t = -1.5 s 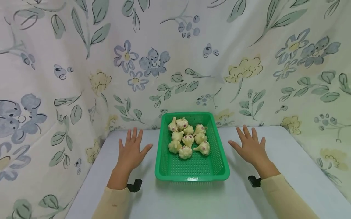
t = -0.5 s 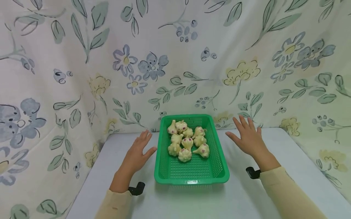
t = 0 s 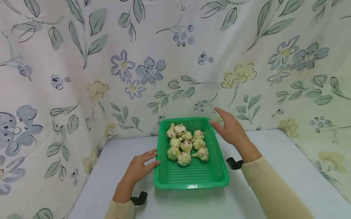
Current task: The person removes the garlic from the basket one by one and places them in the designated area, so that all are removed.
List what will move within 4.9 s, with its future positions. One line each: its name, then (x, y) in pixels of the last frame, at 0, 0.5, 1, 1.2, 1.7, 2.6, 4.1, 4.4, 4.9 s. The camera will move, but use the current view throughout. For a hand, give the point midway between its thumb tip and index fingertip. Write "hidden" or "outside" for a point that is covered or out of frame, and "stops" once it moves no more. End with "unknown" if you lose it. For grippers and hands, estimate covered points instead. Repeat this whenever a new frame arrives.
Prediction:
white garlic bulb: (180, 130) (180, 130) (180, 130) (180, 130) (179, 129) (180, 128) (181, 122) (181, 120) (193, 114)
right hand: (212, 115) (192, 116) (185, 121) (183, 122) (180, 127) (179, 126) (178, 120) (179, 117) (191, 111)

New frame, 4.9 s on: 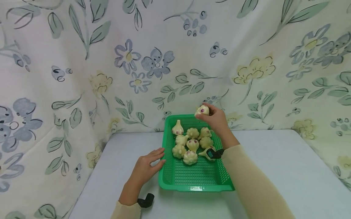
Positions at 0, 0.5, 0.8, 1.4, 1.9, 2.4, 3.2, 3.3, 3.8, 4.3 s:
white garlic bulb: (202, 111) (231, 111) (239, 119) (239, 132) (236, 135) stops
left hand: (164, 158) (164, 158) (164, 158) (164, 158) (164, 158) (164, 158) (165, 152) stops
right hand: (200, 108) (229, 108) (238, 116) (237, 131) stops

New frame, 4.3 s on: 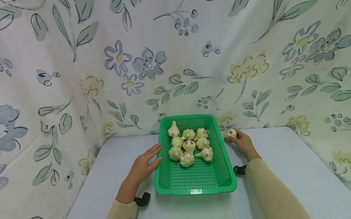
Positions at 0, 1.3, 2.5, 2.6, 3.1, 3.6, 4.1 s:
right hand: (231, 132) (231, 133) (228, 115) (225, 112) (201, 109) (184, 122) (181, 142)

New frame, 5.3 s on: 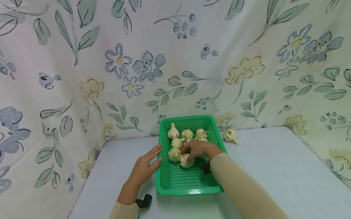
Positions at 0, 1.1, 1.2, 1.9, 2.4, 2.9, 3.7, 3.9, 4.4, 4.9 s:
white garlic bulb: (186, 161) (186, 161) (186, 161) (185, 161) (183, 157) (182, 154) (181, 152) (181, 150) (180, 144) (184, 133)
right hand: (183, 160) (184, 161) (184, 161) (183, 160) (181, 157) (180, 154) (179, 149) (179, 148) (179, 141) (182, 131)

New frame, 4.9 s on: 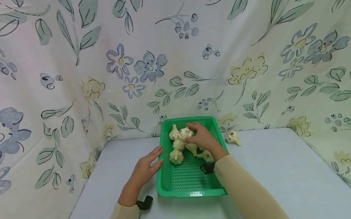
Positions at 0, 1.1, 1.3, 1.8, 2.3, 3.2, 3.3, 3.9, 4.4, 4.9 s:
white garlic bulb: (185, 134) (200, 121) (206, 120) (225, 116) (239, 120) (246, 129) (247, 130) (249, 136) (247, 140) (246, 139)
right hand: (184, 132) (200, 118) (206, 117) (225, 113) (240, 117) (248, 126) (249, 127) (251, 133) (250, 136) (248, 137)

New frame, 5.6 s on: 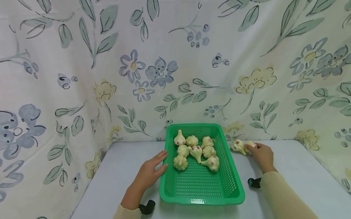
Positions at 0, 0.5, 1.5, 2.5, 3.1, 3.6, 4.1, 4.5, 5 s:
right hand: (252, 146) (251, 145) (251, 143) (243, 129) (214, 118) (189, 129) (190, 139) (193, 147) (192, 149)

